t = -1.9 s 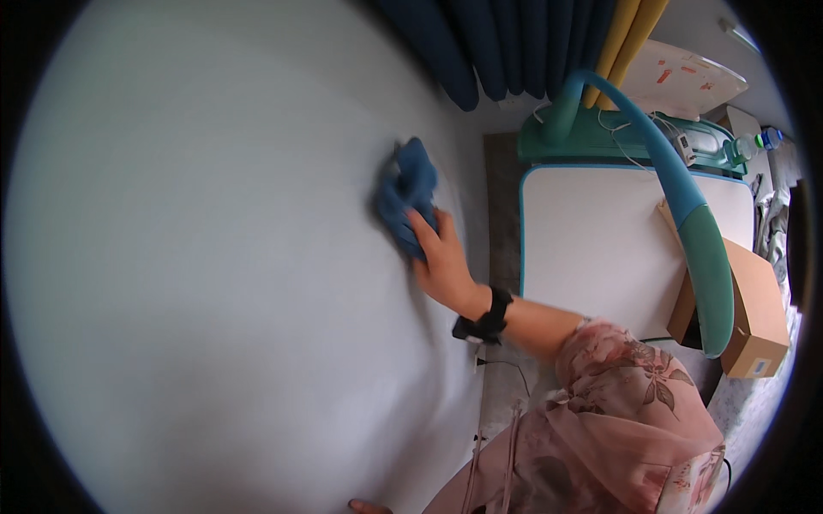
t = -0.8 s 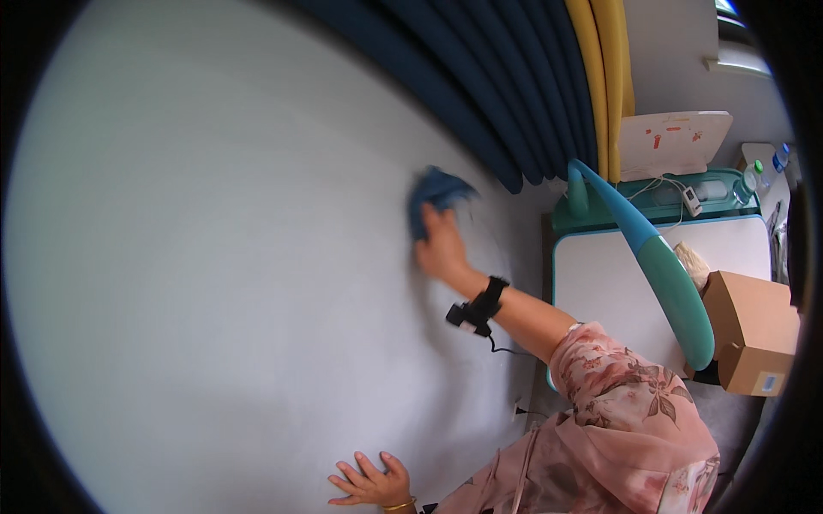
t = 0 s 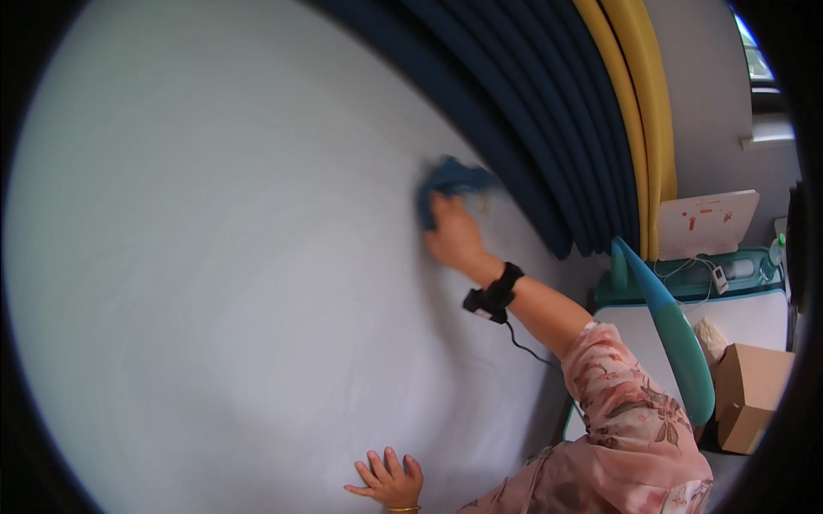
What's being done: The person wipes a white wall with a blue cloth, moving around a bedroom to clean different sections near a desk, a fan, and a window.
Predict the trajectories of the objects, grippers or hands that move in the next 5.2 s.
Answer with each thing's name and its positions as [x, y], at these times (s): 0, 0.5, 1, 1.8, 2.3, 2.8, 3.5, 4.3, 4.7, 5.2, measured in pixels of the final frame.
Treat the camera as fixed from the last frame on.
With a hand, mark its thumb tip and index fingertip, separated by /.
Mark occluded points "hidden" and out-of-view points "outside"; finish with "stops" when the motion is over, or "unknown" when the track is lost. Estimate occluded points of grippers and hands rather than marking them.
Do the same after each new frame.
blue cloth: [446, 186] [442, 114] [151, 321] [91, 329] [307, 22] [77, 375] [458, 403] hidden hidden hidden
left hand: [403, 460]/[384, 449] [407, 450]/[391, 441] [412, 451]/[396, 442] [419, 446]/[403, 435] [422, 444]/[404, 433] [424, 453]/[407, 442] [440, 428]/[500, 392] unknown
right hand: [436, 231]/[437, 194] [443, 134]/[441, 126] [160, 294]/[145, 314] [101, 292]/[90, 308] [279, 47]/[286, 45] [81, 348]/[77, 356] [462, 424]/[470, 396] unknown

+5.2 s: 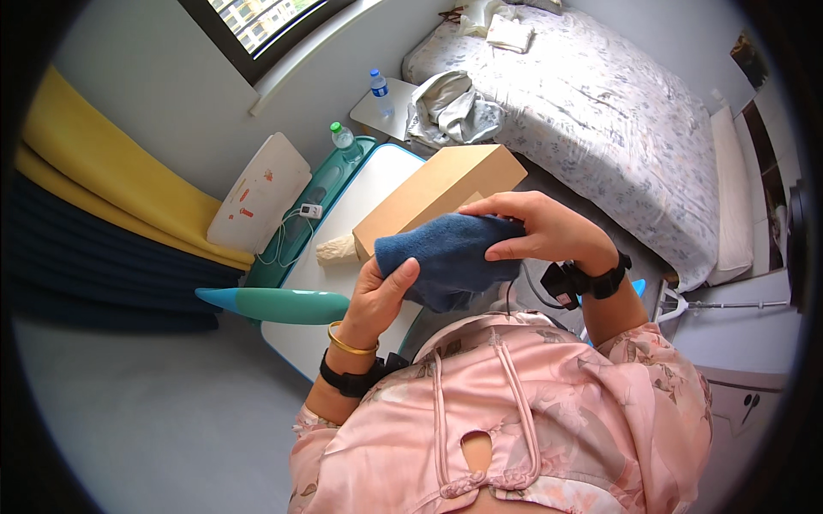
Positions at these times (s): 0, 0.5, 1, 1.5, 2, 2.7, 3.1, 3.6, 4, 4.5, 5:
blue cloth: [447, 260] [514, 156] [546, 113] [544, 106] [572, 72] [491, 43] [447, 31] [379, 52] [343, 57] [329, 101] [310, 104]
left hand: [408, 264]/[424, 245] [476, 160]/[483, 140] [519, 120]/[478, 122] [526, 124]/[516, 111] [548, 61]/[547, 63] [477, 43]/[473, 41] [447, 81]/[445, 83] [462, 119]/[445, 140] stops
right hand: [490, 259]/[467, 215] [563, 160]/[532, 153] [568, 75]/[546, 66] [570, 103]/[558, 90] [574, 51]/[553, 50] [500, 37]/[469, 35] [442, 22]/[432, 29] [375, 46]/[358, 45] [359, 53]/[354, 59] [344, 94]/[338, 101] [324, 97]/[319, 104]

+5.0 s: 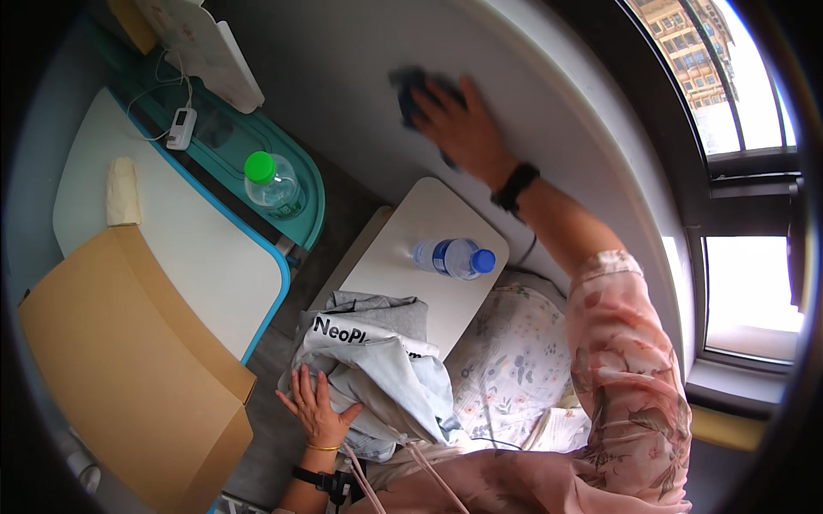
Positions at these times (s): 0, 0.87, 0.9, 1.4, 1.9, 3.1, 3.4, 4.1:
blue cloth: [424, 100] [508, 126] [510, 128] [446, 131] [563, 321] [477, 229] [546, 281] [600, 309]
right hand: [438, 133]/[423, 121] [511, 135]/[494, 109] [515, 137]/[498, 111] [464, 150]/[447, 145] [581, 313]/[587, 300] [479, 233]/[493, 228] [554, 280]/[554, 283] [599, 303]/[599, 310]

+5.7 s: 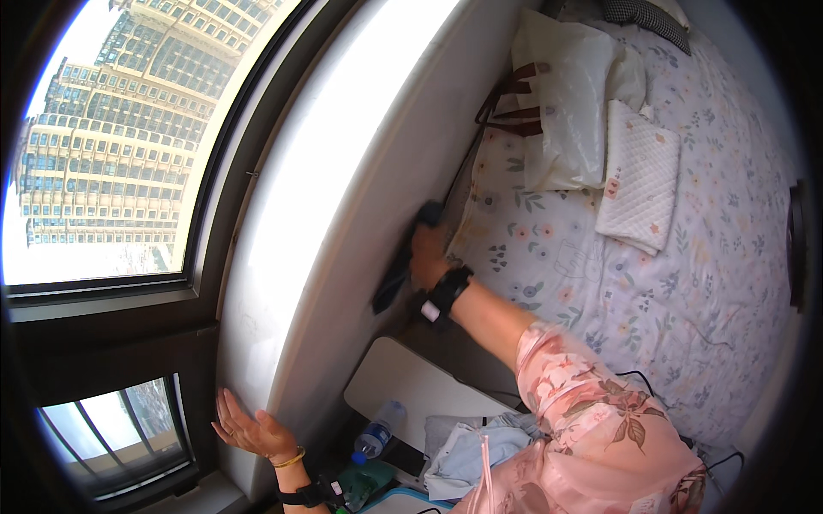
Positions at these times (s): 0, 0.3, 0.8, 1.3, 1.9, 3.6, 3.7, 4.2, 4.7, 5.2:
blue cloth: [406, 253] [474, 72] [467, 74] [330, 373] [343, 364] outside outside outside outside outside
right hand: [417, 241]/[425, 227] [453, 97]/[470, 83] [441, 86]/[460, 67] [346, 386]/[335, 383] [346, 379]/[347, 356] [280, 513]/[246, 499] outside/[239, 496] [284, 411]/[250, 417] [283, 411]/[251, 419] [292, 406]/[258, 414]

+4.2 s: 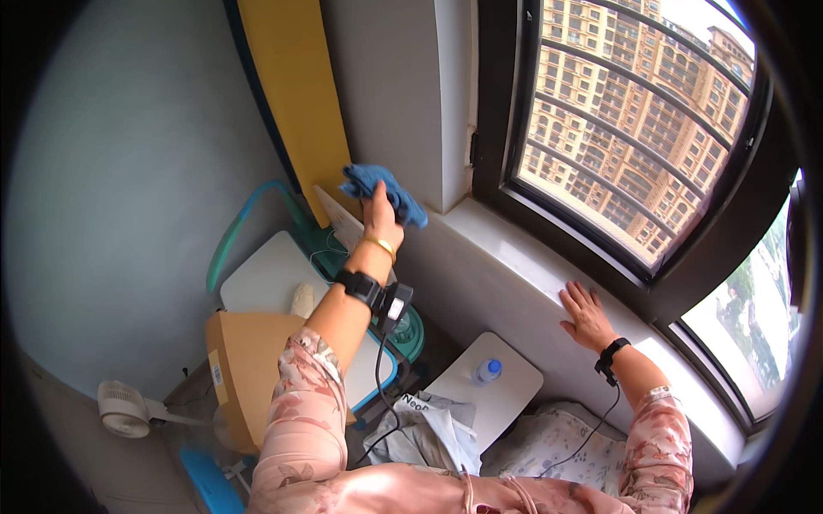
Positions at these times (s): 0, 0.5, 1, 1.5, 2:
blue cloth: [383, 193] [427, 101] [375, 108] [394, 195] [444, 243]
left hand: [378, 179]/[378, 178] [447, 122]/[428, 102] [392, 120]/[369, 115] [406, 188]/[399, 196] [428, 230]/[433, 228]

